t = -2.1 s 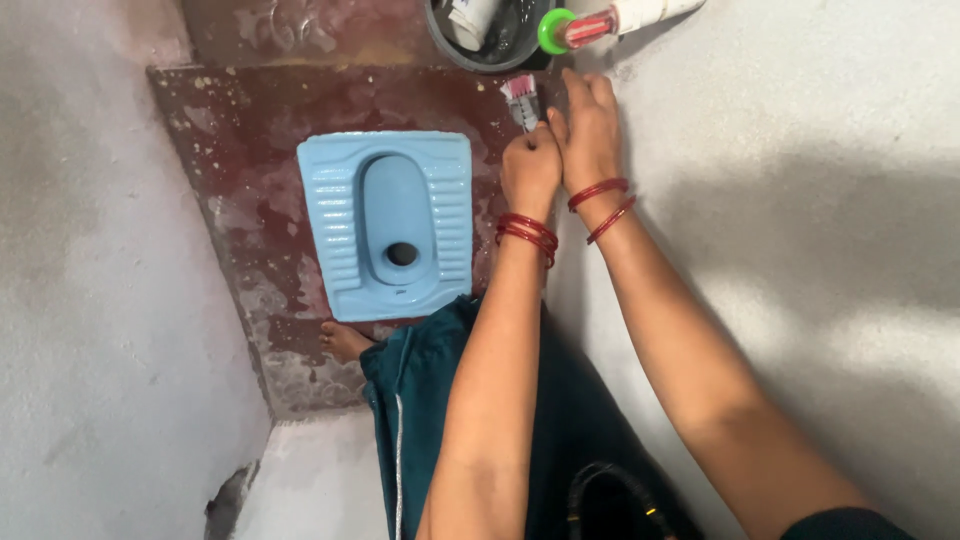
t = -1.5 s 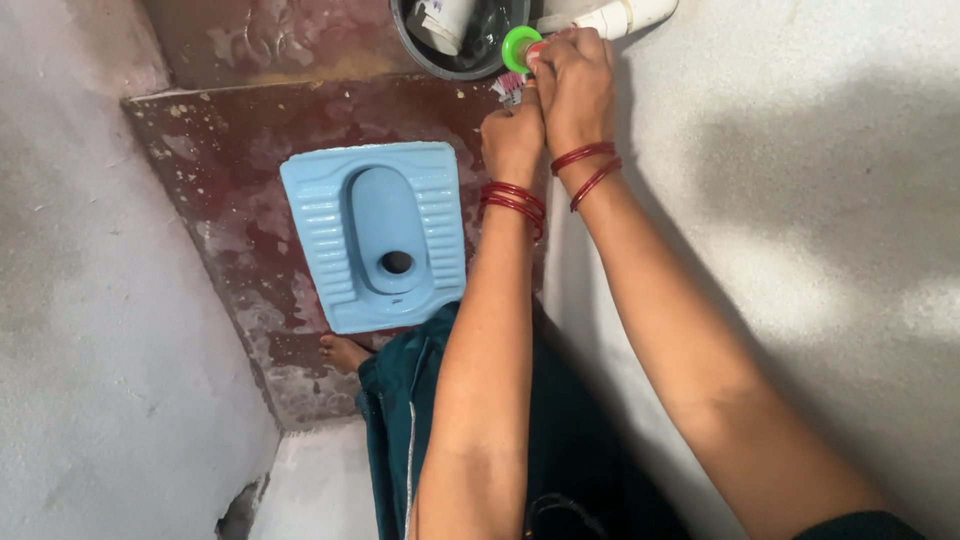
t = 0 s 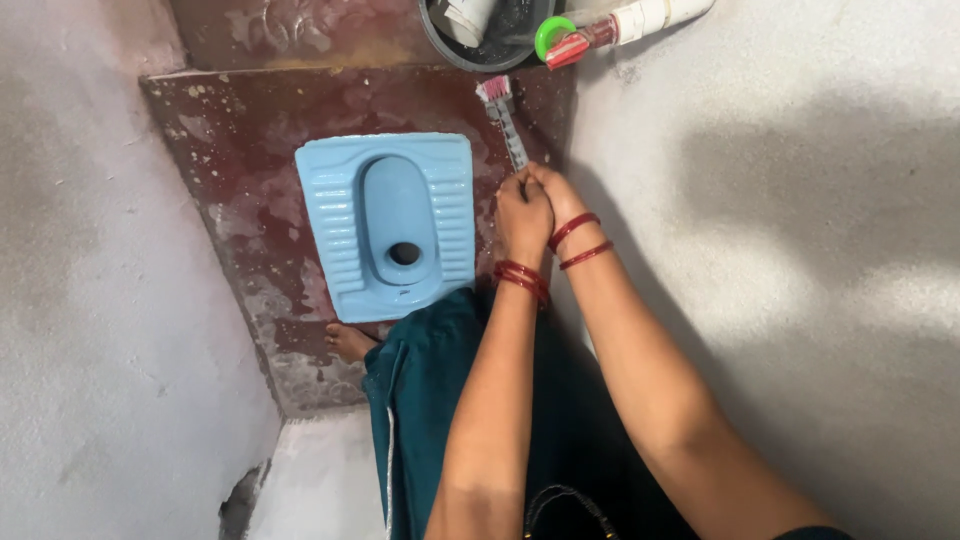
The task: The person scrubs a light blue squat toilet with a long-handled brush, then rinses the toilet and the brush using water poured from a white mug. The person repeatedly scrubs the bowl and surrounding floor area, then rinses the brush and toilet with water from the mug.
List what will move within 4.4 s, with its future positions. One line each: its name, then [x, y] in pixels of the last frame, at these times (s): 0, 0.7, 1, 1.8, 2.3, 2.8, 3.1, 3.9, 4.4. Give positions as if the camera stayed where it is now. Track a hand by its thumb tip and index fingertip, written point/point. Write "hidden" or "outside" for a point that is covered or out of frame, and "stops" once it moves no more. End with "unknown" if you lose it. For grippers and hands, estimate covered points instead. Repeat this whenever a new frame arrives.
long-handled toilet brush: [510, 135] [507, 221] [504, 231] [493, 242] [502, 250] [504, 243] [520, 226] [538, 181] [526, 193]
left hand: [530, 176]/[530, 169] [529, 288]/[518, 259] [528, 298]/[518, 270] [529, 313]/[508, 285] [523, 321]/[519, 284] [536, 306]/[528, 272] [556, 288]/[552, 256] [567, 272]/[562, 237] [579, 268]/[578, 225]
right hand: [534, 163]/[519, 174] [528, 266]/[517, 250] [527, 276]/[517, 258] [518, 282]/[513, 255] [527, 288]/[529, 263] [546, 289]/[544, 257] [564, 283]/[561, 250] [597, 217]/[583, 187] [592, 233]/[589, 188]

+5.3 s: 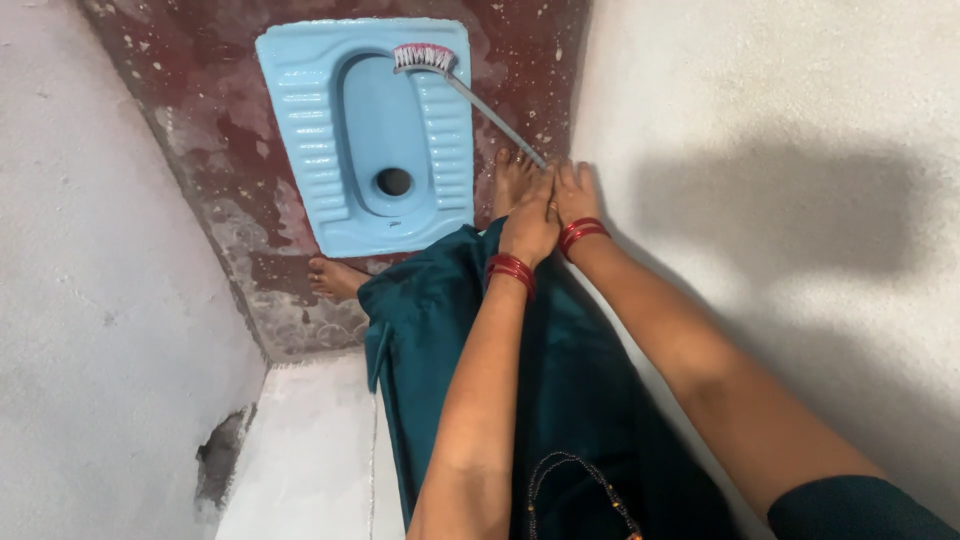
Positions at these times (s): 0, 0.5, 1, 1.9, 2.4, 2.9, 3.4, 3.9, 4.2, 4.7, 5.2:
left hand: [551, 204]/[549, 165] [523, 208]/[512, 172] [513, 214]/[494, 166] [513, 108]/[495, 50] [486, 31]/outside [463, 119]/[447, 74] [461, 224]/[447, 185] [470, 192]/[451, 148] [466, 177]/[444, 134] [437, 295]/[399, 243] [422, 357]/[373, 306]
right hand: [551, 201]/[548, 167] [530, 202]/[522, 167] [535, 199]/[522, 165] [530, 71]/[515, 34] outside unknown

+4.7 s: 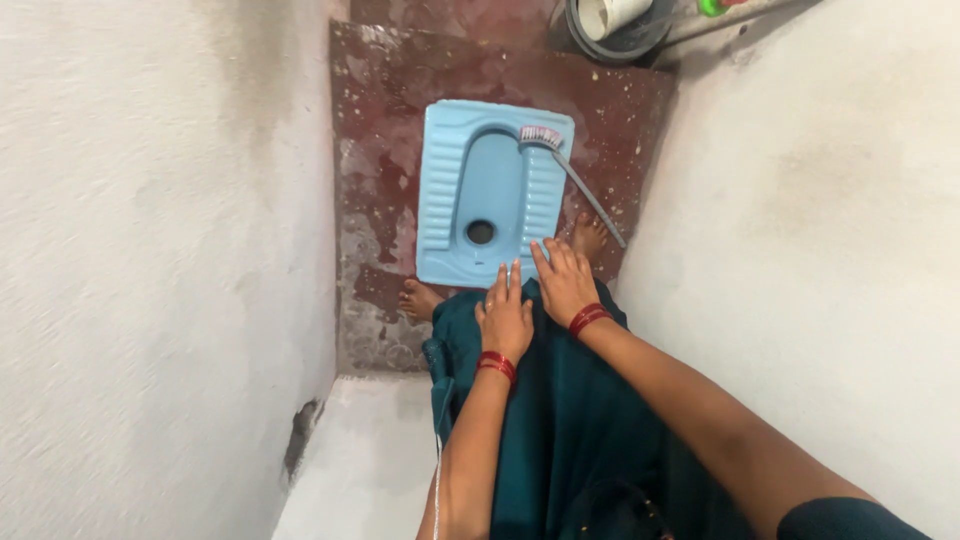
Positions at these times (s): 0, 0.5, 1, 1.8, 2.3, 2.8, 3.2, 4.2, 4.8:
white plastic mug: [612, 13] [612, 13] [612, 13] hidden hidden hidden hidden [604, 39] [599, 32]
left hand: [530, 304]/[516, 263] [514, 341]/[495, 297] [517, 379]/[481, 343] [569, 393]/[565, 387] [622, 255]/[613, 217] [596, 160]/[591, 118] [591, 113]/[595, 65] [594, 77]/[599, 44] [589, 79]/[602, 45]
right hand: [542, 279]/[535, 243] [564, 317]/[562, 278] [594, 333]/[596, 294] [638, 290]/[637, 253] [633, 239]/[633, 200] [613, 124]/[611, 85] [626, 64]/[615, 29] [610, 66]/[607, 61] [619, 53]/[619, 51]

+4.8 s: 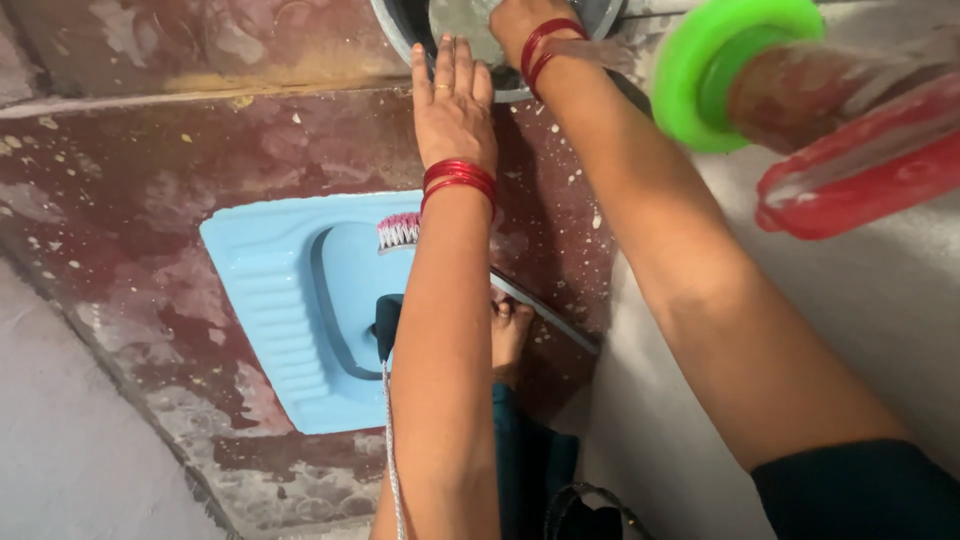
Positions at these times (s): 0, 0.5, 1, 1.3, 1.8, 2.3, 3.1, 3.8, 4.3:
white plastic mug: [465, 27] [482, 111] [512, 266] [548, 436] [610, 517] outside outside outside outside
left hand: [479, 119]/[477, 53] [481, 110]/[471, 47] [491, 188]/[464, 141] [517, 268]/[484, 235] [539, 321]/[528, 291] [546, 343]/[542, 310] [565, 360]/[559, 333] [567, 351]/[560, 328] [565, 363]/[564, 345]

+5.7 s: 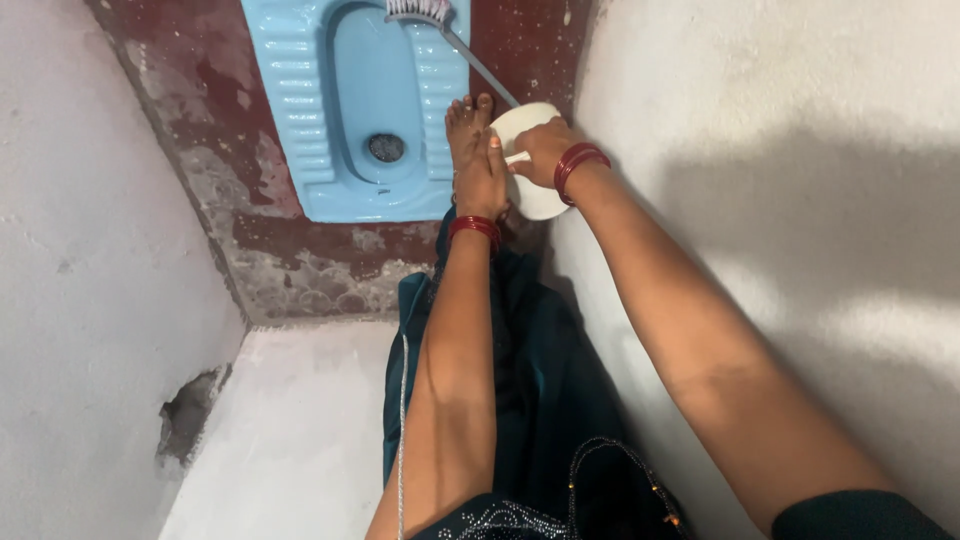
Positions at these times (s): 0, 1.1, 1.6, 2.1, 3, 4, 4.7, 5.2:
white plastic mug: [530, 160] outside hidden hidden outside outside outside [347, 40]
left hand: [490, 134]/[483, 104] outside outside outside outside [485, 4]/outside [428, 34]/[428, 18] [381, 86]/[370, 82]
right hand: [513, 167]/[516, 151] outside unknown

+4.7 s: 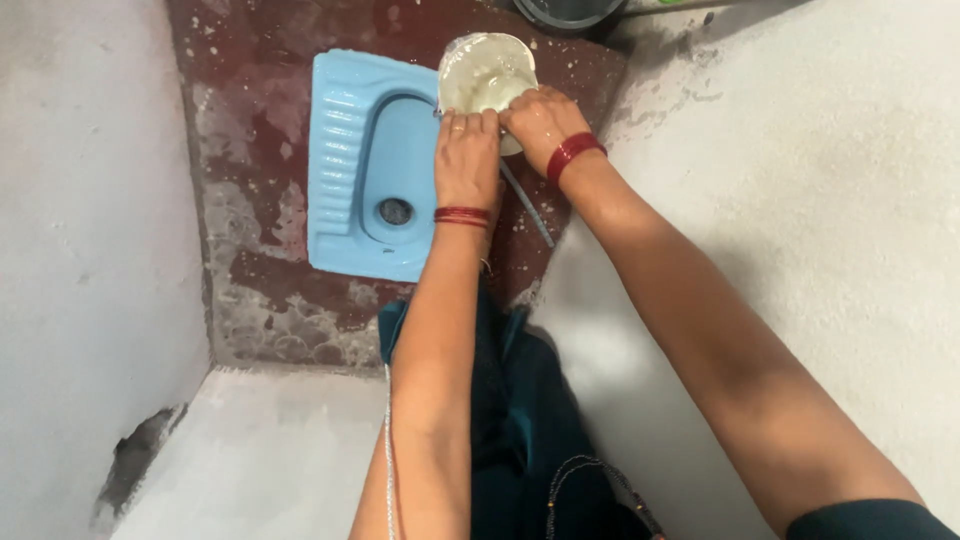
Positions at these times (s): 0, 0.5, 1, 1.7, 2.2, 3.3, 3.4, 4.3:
white plastic mug: [487, 84] [417, 125] [431, 156] [519, 223] [544, 257] [524, 185] [522, 186] [549, 301]
left hand: [486, 139]/[489, 127] [436, 168]/[427, 162] [440, 207]/[439, 203] [518, 270]/[518, 267] [542, 294]/[541, 289] [518, 208]/[520, 204] [516, 210]/[519, 205] [544, 321]/[545, 317]
right hand: [518, 124]/[512, 126] [461, 150]/[457, 147] [470, 193]/[464, 190] [547, 265]/[537, 263] [573, 294]/[561, 293] [557, 215]/[547, 210] [555, 216]/[545, 210] [570, 326]/[565, 319]

